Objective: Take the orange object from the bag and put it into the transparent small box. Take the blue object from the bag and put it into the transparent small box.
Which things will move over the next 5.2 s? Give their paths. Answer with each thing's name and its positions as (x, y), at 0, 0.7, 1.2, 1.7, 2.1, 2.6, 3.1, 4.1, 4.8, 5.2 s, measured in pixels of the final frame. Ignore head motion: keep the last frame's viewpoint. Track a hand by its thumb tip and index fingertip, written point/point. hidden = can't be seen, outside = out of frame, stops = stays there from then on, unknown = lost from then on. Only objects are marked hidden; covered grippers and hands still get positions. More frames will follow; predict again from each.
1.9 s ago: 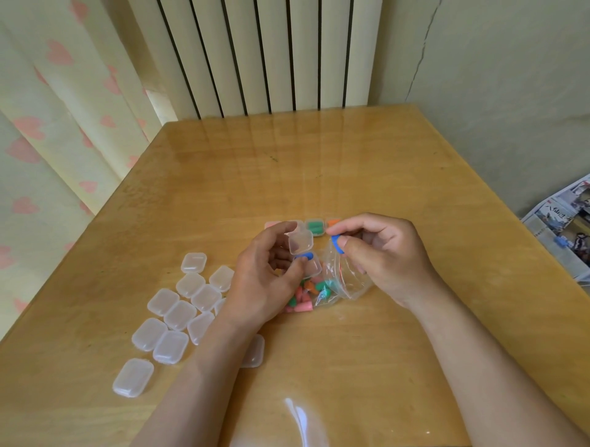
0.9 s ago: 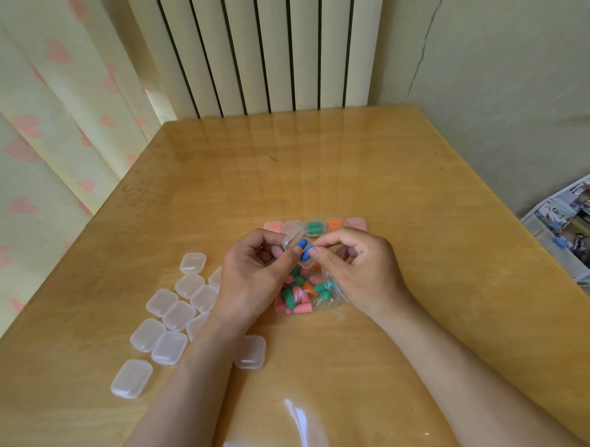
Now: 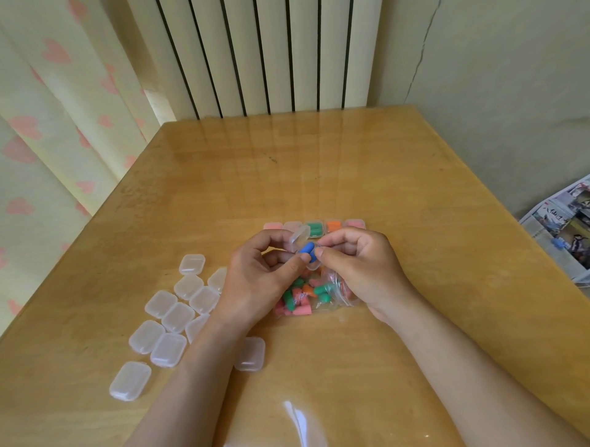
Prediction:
small transparent box: (305, 247) (307, 245) (309, 248) (309, 248) (308, 249) (308, 249) (363, 212) (376, 228) hidden hidden
blue earplug: (313, 253) (309, 248) (310, 251) (310, 250) (309, 252) (309, 252) (363, 215) (376, 231) hidden hidden
blue earplug: (306, 248) (304, 244) (308, 246) (308, 245) (307, 246) (307, 246) (362, 211) (375, 226) hidden hidden
left hand: (306, 256)/(299, 241) (306, 263)/(305, 229) (314, 265)/(309, 227) (300, 252)/(301, 232) (299, 252)/(301, 232) (300, 253)/(301, 231) (301, 254)/(297, 242) (301, 260)/(301, 245) (266, 237)/(274, 233) (250, 289)/(248, 266)
right hand: (316, 249)/(316, 247) (330, 245)/(319, 237) (318, 243)/(312, 233) (318, 248)/(312, 233) (317, 250)/(312, 234) (316, 252)/(311, 234) (367, 224)/(366, 200) (384, 230)/(382, 208) (360, 234)/(348, 233) (359, 239)/(345, 237)

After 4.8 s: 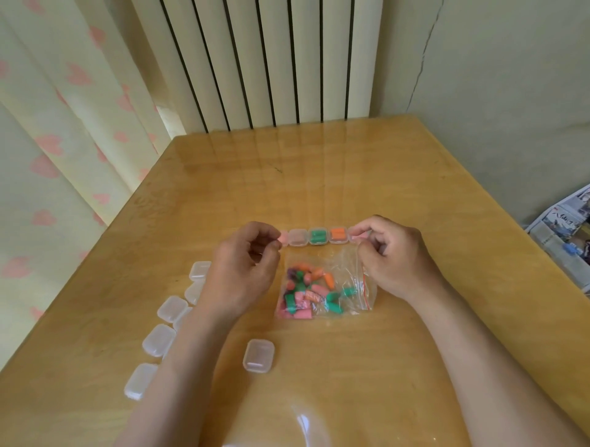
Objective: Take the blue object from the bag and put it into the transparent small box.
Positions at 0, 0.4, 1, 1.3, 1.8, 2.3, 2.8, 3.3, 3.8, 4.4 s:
small transparent box: (259, 356) (259, 356) (278, 296) (319, 252) (331, 250) (332, 254) (329, 251) (330, 254) (330, 255) (330, 264)
left hand: (272, 243)/(279, 240) (257, 293)/(255, 272) (291, 311)/(293, 282) (335, 266)/(328, 238) (334, 258)/(330, 228) (330, 264)/(332, 240) (329, 264)/(325, 235) (322, 261)/(323, 253) (325, 265)/(326, 253) (306, 250)/(313, 241)
right hand: (363, 240)/(351, 240) (362, 245)/(348, 243) (370, 247)/(358, 247) (363, 246)/(356, 247) (332, 263)/(328, 246) (340, 266)/(328, 248) (334, 256)/(328, 243) (335, 260)/(325, 245) (335, 266)/(317, 240) (337, 271)/(318, 249)

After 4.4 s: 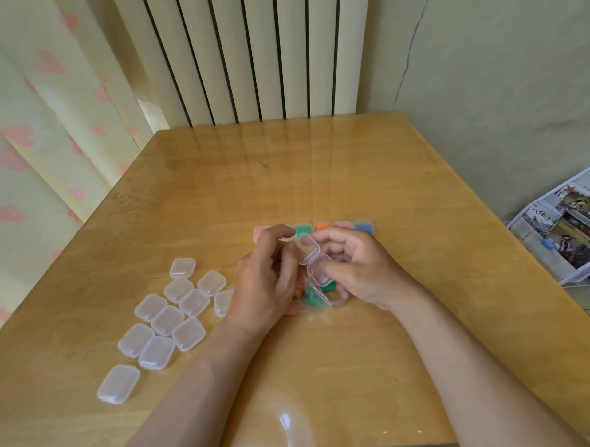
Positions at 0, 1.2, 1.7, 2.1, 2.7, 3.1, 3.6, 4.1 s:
small transparent box: (313, 259) (300, 249) (300, 249) (306, 251) (301, 252) stops
green earplug: hidden (326, 283) (345, 242) (314, 252) (306, 258) stops
left hand: (289, 245)/(296, 235) (293, 253)/(289, 219) (297, 254)/(290, 219) (298, 259)/(296, 221) (294, 256)/(297, 224) stops
right hand: (321, 266)/(302, 244) (343, 281)/(337, 284) (350, 248)/(336, 244) (320, 254)/(319, 247) (350, 247)/(341, 245) (326, 276)/(330, 287) (330, 283)/(335, 292) (327, 286)/(332, 294)

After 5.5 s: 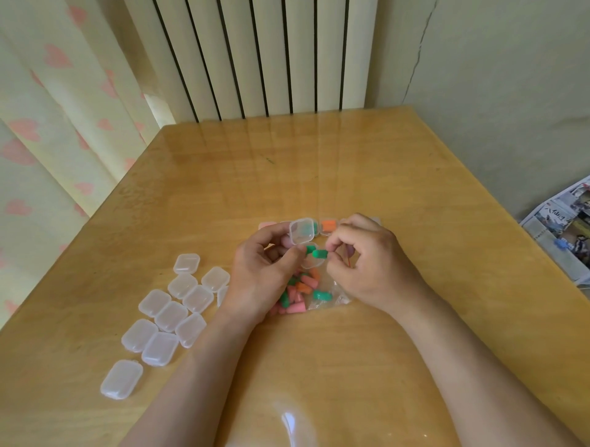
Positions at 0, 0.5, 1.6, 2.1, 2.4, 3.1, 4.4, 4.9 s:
small transparent box: (307, 242) (303, 240) (309, 247) (263, 248) (265, 249) (265, 249) hidden hidden
small transparent box: (222, 295) (222, 295) (222, 295) (222, 295) (222, 295) (222, 295) (320, 248) (308, 245)
green earplug: (311, 249) (307, 245) (309, 244) (263, 245) (265, 247) (265, 246) hidden hidden
green earplug: (320, 253) (306, 257) (310, 250) (263, 250) (265, 252) (265, 252) hidden hidden
left hand: (301, 247)/(303, 232) (298, 239)/(300, 230) (303, 250)/(305, 244) (257, 255)/(261, 242) (257, 258)/(262, 245) (253, 255)/(263, 241) (325, 249)/(316, 234) (316, 250)/(313, 230)
right hand: (332, 254)/(330, 255) (326, 254)/(318, 225) (313, 257)/(307, 235) (306, 275)/(300, 263) (308, 277)/(300, 264) (308, 281)/(299, 272) (325, 253)/(318, 250) (321, 248)/(316, 233)

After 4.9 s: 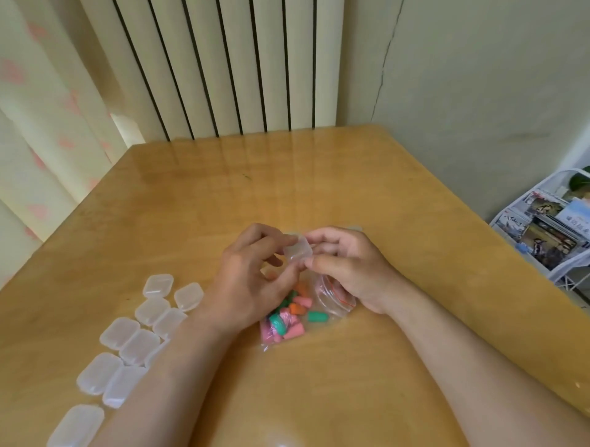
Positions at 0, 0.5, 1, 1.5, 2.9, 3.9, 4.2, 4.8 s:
small transparent box: (297, 249) (302, 252) (304, 250) (309, 255) (284, 248) (291, 251) stops
clear bag of earplugs: (308, 308) (308, 308) (308, 308) (308, 308) (305, 300) (300, 303) (302, 300) (307, 289)
left hand: (302, 258)/(297, 238) (306, 266)/(306, 241) (303, 257)/(301, 247) (302, 260)/(303, 254) (265, 238)/(273, 220) (272, 242)/(283, 227) stops
right hand: (306, 257)/(300, 242) (305, 270)/(294, 251) (309, 256)/(299, 246) (315, 262)/(302, 248) (332, 280)/(341, 270) (296, 289)/(293, 289) (307, 291)/(300, 290) (340, 247)/(341, 242)

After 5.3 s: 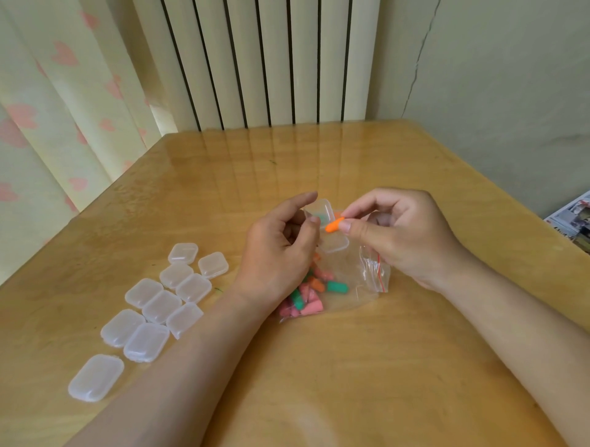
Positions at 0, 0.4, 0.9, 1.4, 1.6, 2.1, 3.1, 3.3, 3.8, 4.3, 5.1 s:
small transparent box: (327, 227) (328, 226) (317, 222) (302, 224) (306, 226) (311, 228) (312, 231) (312, 230) (327, 223) (326, 221) (331, 212)
orange earplug: (334, 225) (330, 233) (323, 225) (308, 226) (311, 229) (317, 233) (319, 236) (319, 233) (333, 228) (326, 231) (333, 216)
orange earplug: hidden hidden hidden hidden hidden hidden (355, 238) (358, 225) (351, 213) (330, 237) (335, 218)
left hand: (311, 217)/(316, 194) (318, 222)/(321, 193) (318, 225)/(311, 191) (305, 223)/(298, 193) (310, 226)/(301, 195) (311, 230)/(307, 199) (313, 234)/(312, 201) (315, 230)/(312, 201) (327, 227)/(322, 208) (321, 224)/(321, 213) (324, 217)/(327, 207)
right hand: (337, 226)/(343, 223) (333, 230)/(336, 229) (349, 225)/(346, 227) (354, 232)/(371, 242) (350, 249)/(367, 271) (335, 258)/(337, 270) (370, 236)/(372, 238) (371, 223)/(372, 222) (361, 211)/(354, 208) (337, 240)/(330, 233) (343, 215)/(341, 175)

